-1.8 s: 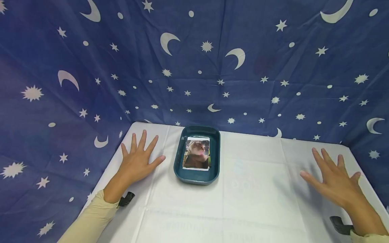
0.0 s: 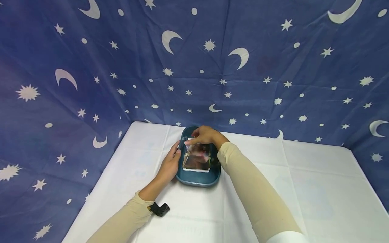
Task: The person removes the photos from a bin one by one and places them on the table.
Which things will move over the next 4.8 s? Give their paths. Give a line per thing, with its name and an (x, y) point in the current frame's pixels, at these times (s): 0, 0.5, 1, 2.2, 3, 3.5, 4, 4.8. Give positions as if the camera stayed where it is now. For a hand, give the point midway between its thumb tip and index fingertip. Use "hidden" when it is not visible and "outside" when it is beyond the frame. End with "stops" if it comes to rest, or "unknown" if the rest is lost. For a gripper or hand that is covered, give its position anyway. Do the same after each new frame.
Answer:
brown animal photo: (198, 156) (196, 164) (198, 166) (199, 167) (206, 154) (236, 140) (237, 149) (236, 154)
right hand: (188, 140) (191, 150) (191, 152) (195, 153) (212, 142) (241, 129) (242, 138) (240, 143)

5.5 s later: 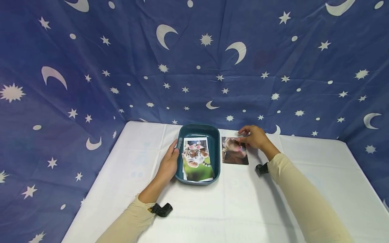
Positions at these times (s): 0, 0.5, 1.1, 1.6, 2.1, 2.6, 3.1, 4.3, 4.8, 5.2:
tiger cub photo: (198, 163) (198, 163) (198, 163) (197, 165) (197, 165) (197, 165) (196, 164) (244, 175) (239, 182) (238, 183)
right hand: (237, 136) (208, 132) (184, 147) (187, 155) (188, 154) (188, 153) (191, 149) (246, 163) (240, 171) (240, 172)

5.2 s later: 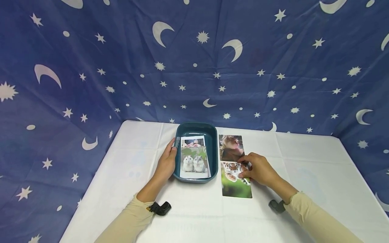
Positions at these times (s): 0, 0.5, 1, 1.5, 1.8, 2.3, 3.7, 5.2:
two hamsters photo: (194, 163) (194, 163) (194, 163) (194, 162) (195, 164) (195, 164) (240, 145) (258, 151)
right hand: (237, 170) (238, 160) (193, 141) (184, 148) (185, 152) (187, 152) (246, 136) (260, 141)

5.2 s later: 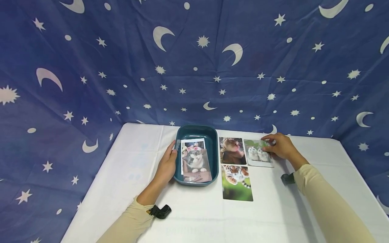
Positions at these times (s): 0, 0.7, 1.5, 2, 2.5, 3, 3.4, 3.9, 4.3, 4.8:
grey and white kitten photo: (196, 165) (196, 165) (195, 166) (193, 167) (193, 165) (193, 165) (214, 153) (266, 175) (273, 186) (270, 186)
right hand: (260, 144) (202, 130) (188, 152) (185, 155) (189, 150) (192, 155) (218, 145) (266, 161) (271, 170) (269, 173)

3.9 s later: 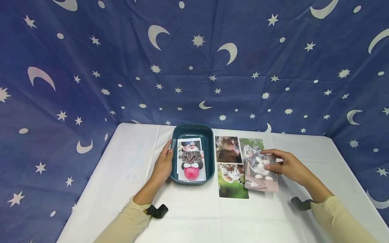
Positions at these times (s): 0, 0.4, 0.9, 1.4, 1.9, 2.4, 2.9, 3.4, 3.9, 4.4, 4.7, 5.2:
grey and white kitten photo: (261, 172) (267, 182) (265, 183) stops
tabby cat with pink yarn photo: (191, 165) (191, 165) (191, 165) (191, 165) (191, 165) (191, 165) (190, 166) (189, 166) (189, 165) (193, 157) (221, 147) (272, 148)
right hand: (261, 159) (266, 168) (264, 171) (262, 162) (212, 142) (182, 144) (182, 152) (184, 153) (187, 156) (196, 146) (226, 137) (274, 138)

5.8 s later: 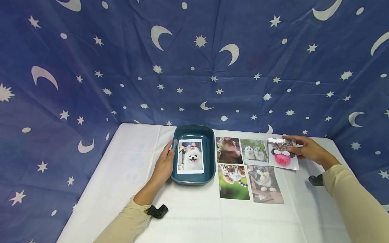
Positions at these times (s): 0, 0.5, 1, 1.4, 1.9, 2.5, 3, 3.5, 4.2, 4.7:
tabby cat with pink yarn photo: (283, 154) (281, 153) (275, 153) stops
white fluffy dog photo: (190, 156) (190, 156) (190, 156) (190, 156) (190, 156) (187, 158) (188, 162) (188, 162) (193, 156) (261, 155)
right hand: (284, 144) (282, 143) (275, 134) (230, 120) (185, 133) (186, 141) (189, 146) (190, 145) (196, 143) (263, 143)

